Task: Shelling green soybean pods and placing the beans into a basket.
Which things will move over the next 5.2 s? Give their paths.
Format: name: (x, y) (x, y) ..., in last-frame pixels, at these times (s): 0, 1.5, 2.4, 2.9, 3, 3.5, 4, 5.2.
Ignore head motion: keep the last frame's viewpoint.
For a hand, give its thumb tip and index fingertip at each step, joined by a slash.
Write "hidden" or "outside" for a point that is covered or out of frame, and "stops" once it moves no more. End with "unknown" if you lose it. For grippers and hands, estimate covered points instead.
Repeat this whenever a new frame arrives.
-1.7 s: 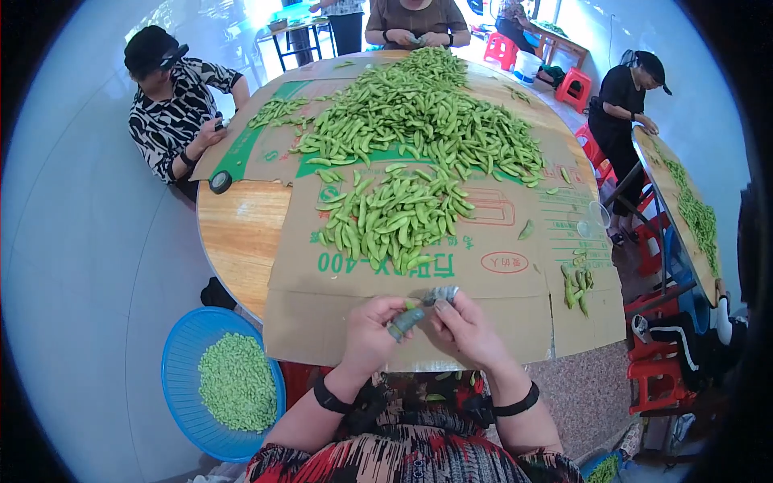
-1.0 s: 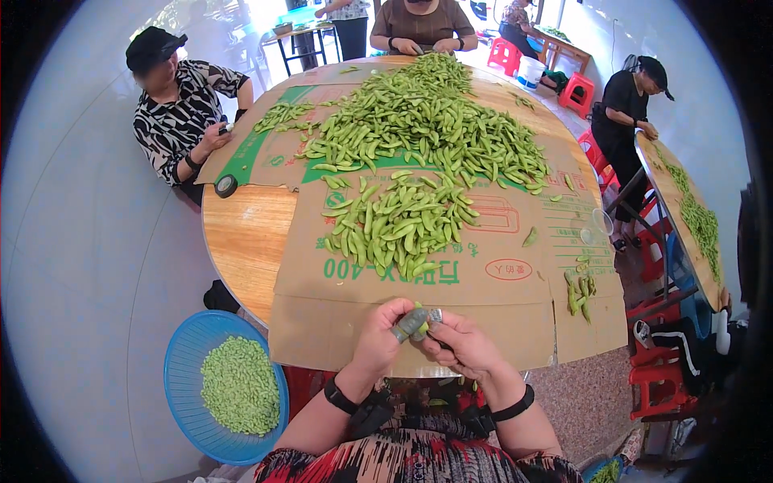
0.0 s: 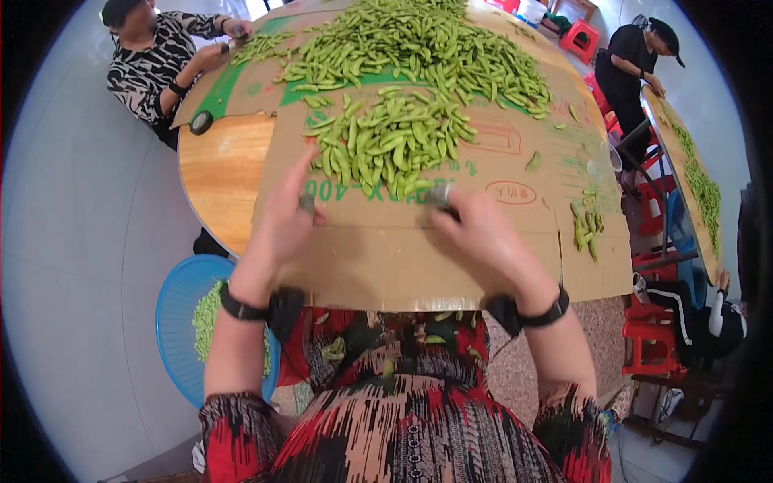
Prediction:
green soybean pod: hidden (411, 248) (401, 235) (401, 254) (396, 251) (393, 250) (403, 329) hidden
small black-handled shelling blade: (444, 208) hidden hidden (443, 228) (442, 228) (436, 230) hidden (437, 278)
left hand: (310, 208)/(321, 155) (409, 246)/(417, 239) (392, 239)/(393, 218) (406, 262)/(411, 244) (403, 262)/(405, 246) (383, 252)/(386, 212) (405, 274)/(417, 253) (399, 243)/(408, 234)
right hand: (437, 225)/(444, 217) (426, 261)/(405, 243) (425, 240)/(429, 251) (420, 249)/(422, 240) (424, 303)/(411, 286) (414, 233)/(414, 233) (417, 216)/(429, 215) (430, 254)/(412, 258)

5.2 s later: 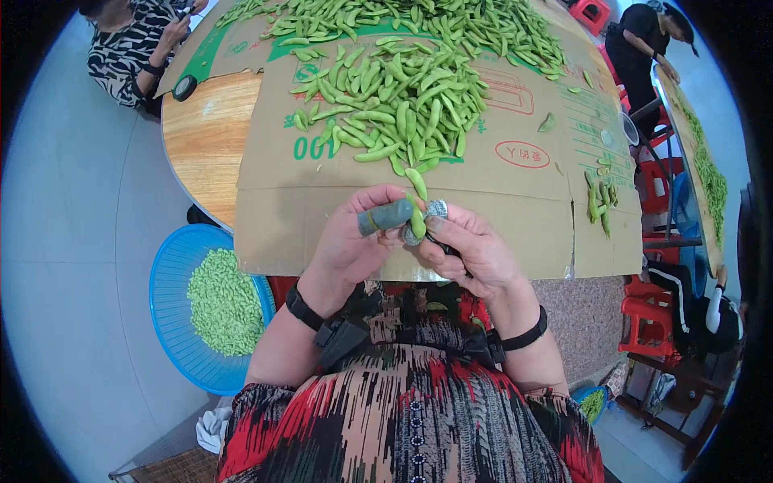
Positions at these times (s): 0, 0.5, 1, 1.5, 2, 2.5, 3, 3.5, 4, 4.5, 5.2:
green soybean pod: (418, 221) (416, 207) (394, 224) hidden hidden hidden hidden hidden hidden hidden hidden
green soybean pod: (417, 182) (417, 182) (417, 182) (409, 206) (406, 206) (419, 218) (424, 205) (409, 194) (420, 193) hidden hidden
small black-handled shelling blade: (442, 244) (450, 219) (450, 209) (444, 226) (437, 244) (443, 233) (449, 224) (454, 215) (439, 220) (440, 225) (442, 234)
handful of shelled soybeans: hidden hidden hidden (374, 223) hidden hidden hidden (395, 207) hidden hidden hidden
left hand: (399, 204)/(409, 193) (407, 207)/(416, 194) (376, 220)/(393, 209) (408, 212)/(414, 191) (408, 203)/(409, 190) (406, 203)/(413, 193) (417, 196)/(421, 190) (422, 205)/(423, 197) (411, 197)/(429, 183) (379, 200)/(391, 175) (405, 198)/(405, 180)
right hand: (434, 217)/(414, 221) (430, 217)/(438, 222) (428, 220)/(439, 217) (433, 204)/(427, 213) (434, 218)/(418, 233) (435, 222)/(414, 220) (439, 212)/(442, 216) (440, 213)/(446, 214) (423, 213)/(434, 214) (440, 177)/(451, 171) (435, 208)/(428, 230)

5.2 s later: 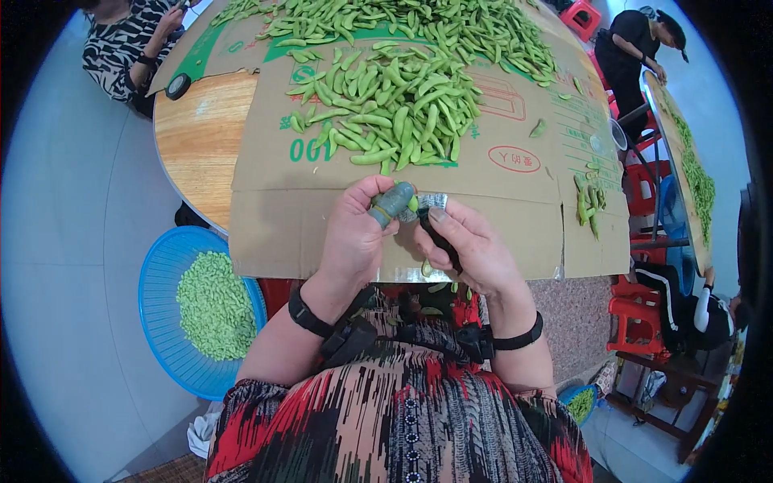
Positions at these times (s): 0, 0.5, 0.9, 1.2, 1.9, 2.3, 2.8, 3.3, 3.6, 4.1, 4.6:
green soybean pod: (413, 204) (418, 220) (414, 199) (444, 263) stops
green soybean pod: hidden hidden hidden hidden (420, 203) (426, 216) (407, 202) (410, 202) (417, 241) (400, 293) hidden
green soybean pod: hidden hidden hidden hidden hidden hidden hidden hidden hidden (407, 176) (425, 204)
small black-handled shelling blade: (437, 237) (441, 244) (443, 243) (444, 242) (448, 240) (452, 218) (457, 194) (460, 173) (459, 185) (457, 206) (454, 230)
left hand: (400, 202)/(401, 183) (410, 215)/(414, 206) (406, 212)/(415, 191) (437, 241)/(453, 225) (406, 206)/(405, 188) (418, 209)/(419, 194) (421, 207)/(427, 196) (395, 199)/(412, 182) (408, 224)/(421, 224) (399, 206)/(407, 189) (410, 211)/(416, 191)
right hand: (431, 211)/(423, 233) (434, 219)/(421, 229) (440, 195)/(439, 214) (451, 159)/(466, 159) (443, 214)/(442, 235) (440, 211)/(435, 224) (435, 217)/(428, 224) (441, 178)/(451, 188) (435, 179)/(450, 179) (427, 190)/(444, 189) (450, 199)/(442, 218)

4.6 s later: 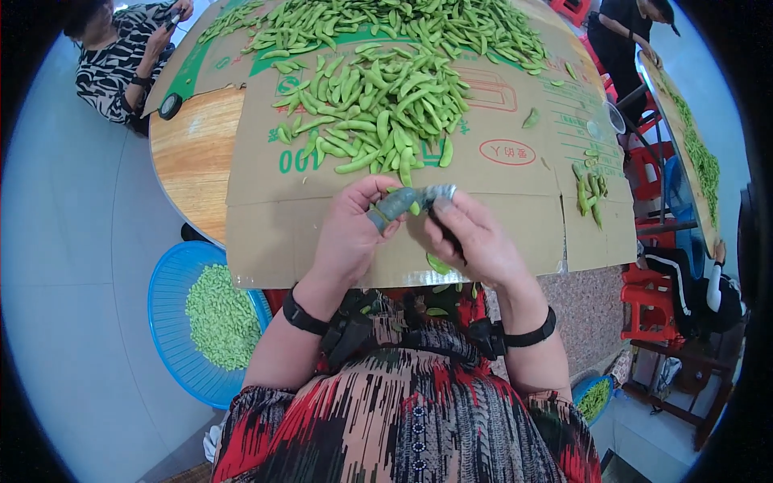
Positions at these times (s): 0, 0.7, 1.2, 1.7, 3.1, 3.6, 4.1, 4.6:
green soybean pod: (414, 206) (408, 229) (413, 204) hidden hidden hidden hidden hidden
green soybean pod: hidden hidden hidden hidden (399, 201) (393, 195) (420, 210) (432, 221)
small black-handled shelling blade: (446, 232) (441, 254) (452, 243) (465, 238) hidden hidden hidden hidden
handful of shelled soybeans: hidden hidden (380, 207) hidden (372, 207) (378, 208) (392, 220) (393, 221)
left hand: (401, 215)/(405, 194) (397, 225)/(408, 207) (406, 216)/(413, 193) (413, 233)/(426, 188) (398, 208)/(402, 193) (409, 208)/(408, 188) (414, 222)/(409, 179) (413, 231)/(418, 209)
right hand: (439, 200)/(433, 220) (430, 228)/(414, 232) (438, 207)/(428, 217) (442, 199)/(436, 206) (424, 217)/(419, 236) (422, 207)/(416, 220) (435, 201)/(431, 203) (449, 199)/(446, 205)

